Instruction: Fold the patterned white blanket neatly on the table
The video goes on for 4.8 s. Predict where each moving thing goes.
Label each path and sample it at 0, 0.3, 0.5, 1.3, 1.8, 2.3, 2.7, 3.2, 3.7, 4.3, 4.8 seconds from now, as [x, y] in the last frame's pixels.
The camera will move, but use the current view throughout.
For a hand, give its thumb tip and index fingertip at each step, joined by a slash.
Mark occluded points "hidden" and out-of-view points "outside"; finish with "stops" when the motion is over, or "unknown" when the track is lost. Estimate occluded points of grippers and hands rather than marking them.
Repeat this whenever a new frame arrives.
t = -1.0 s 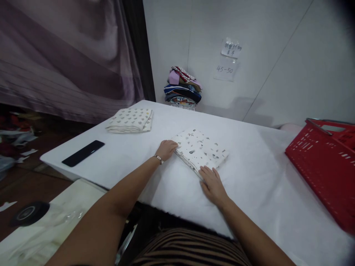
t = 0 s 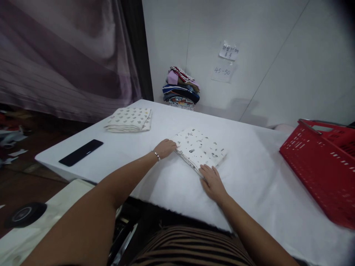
white blanket with small multicolored print: [199, 150] [199, 150] [198, 149] [197, 146] [197, 148] [197, 147] [197, 152] [198, 161] stops
left hand: [174, 148]/[176, 151] [174, 150]/[179, 149] [178, 154]/[186, 151] [178, 156]/[184, 154] [185, 146]/[183, 141] [183, 145]/[180, 139] [183, 145]/[181, 140] [186, 151]/[185, 144] [194, 164]/[188, 153] [192, 160]/[185, 150] [179, 140]/[176, 141]
right hand: [204, 180]/[198, 170] [204, 179]/[198, 169] [204, 178]/[199, 167] [193, 168]/[191, 157] [185, 173]/[185, 159] [196, 160]/[193, 155] [214, 148]/[218, 144] [219, 170]/[221, 170] [202, 165]/[203, 156] [199, 147]/[201, 140] unknown

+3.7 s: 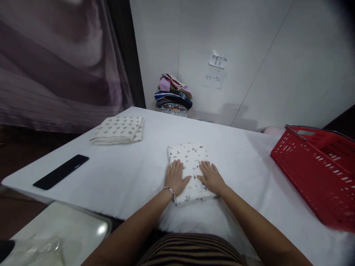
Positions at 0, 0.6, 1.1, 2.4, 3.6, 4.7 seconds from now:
white blanket with small multicolored print: [191, 171] [192, 171] [191, 173] [191, 173] [194, 171] [205, 171]
left hand: [189, 176]/[183, 164] [188, 171]/[180, 161] [174, 150]/[170, 151] [170, 150]/[167, 147] [187, 180]/[185, 168] [176, 163]/[183, 160]
right hand: [198, 177]/[199, 166] [194, 157]/[196, 149] unknown

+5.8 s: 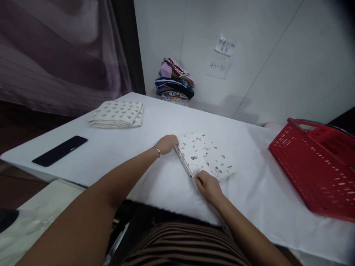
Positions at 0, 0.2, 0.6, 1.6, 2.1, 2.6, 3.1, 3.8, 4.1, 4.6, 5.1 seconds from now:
white blanket with small multicolored print: [203, 157] [203, 156] [203, 156] [203, 157] [203, 157] [203, 157] [203, 158] [208, 165] stops
left hand: [174, 145]/[178, 146] [174, 146]/[178, 147] [176, 147]/[178, 148] [174, 146]/[175, 149] [171, 147]/[177, 147] [178, 142]/[177, 144] [179, 145]/[179, 144] [188, 147]/[188, 144] [196, 157]/[197, 150] [202, 175]/[198, 161] [182, 144]/[182, 142]
right hand: [197, 179]/[195, 181] [195, 180]/[195, 180] [195, 180]/[196, 180] [197, 180]/[196, 181] [196, 188]/[192, 182] [198, 193]/[192, 185] [232, 161]/[231, 158] [229, 175]/[231, 174] [217, 157]/[216, 149] [185, 149]/[185, 140] [190, 140]/[186, 136]

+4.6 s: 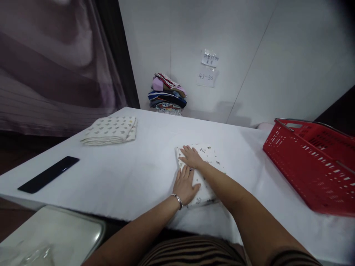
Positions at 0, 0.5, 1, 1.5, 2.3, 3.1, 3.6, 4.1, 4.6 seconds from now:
left hand: [199, 185]/[194, 170] [177, 154]/[176, 152] [177, 150]/[178, 150] stops
right hand: [180, 159]/[180, 150] [184, 149]/[180, 146] [181, 149]/[179, 149] stops

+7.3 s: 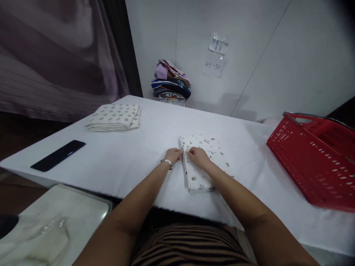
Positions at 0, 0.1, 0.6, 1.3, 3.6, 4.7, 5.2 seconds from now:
left hand: [183, 151]/[182, 154] [184, 151]/[183, 154] [183, 152]/[183, 154] [185, 141]/[183, 144] [185, 142]/[182, 142] [186, 138]/[182, 134] [187, 140]/[192, 137]
right hand: [189, 154]/[189, 156] [187, 153]/[188, 155] [186, 153]/[185, 156] [184, 157]/[186, 156] [216, 143]/[218, 142] [215, 136]/[209, 130] [214, 136]/[207, 131]

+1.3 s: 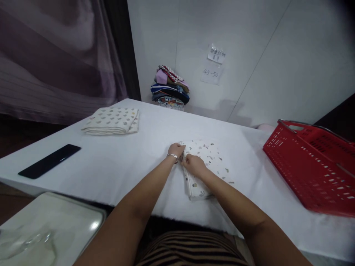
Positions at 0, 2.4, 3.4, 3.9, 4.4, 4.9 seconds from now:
left hand: [185, 146]/[182, 149] [185, 147]/[181, 147] [186, 143]/[181, 138] [187, 145]/[191, 142] [185, 146]/[185, 144] [181, 147]/[180, 146]
right hand: [184, 162]/[186, 161] [215, 148]/[217, 147] [215, 141]/[209, 136] [214, 141]/[207, 136] [216, 154]/[216, 151] [228, 176]/[228, 169]

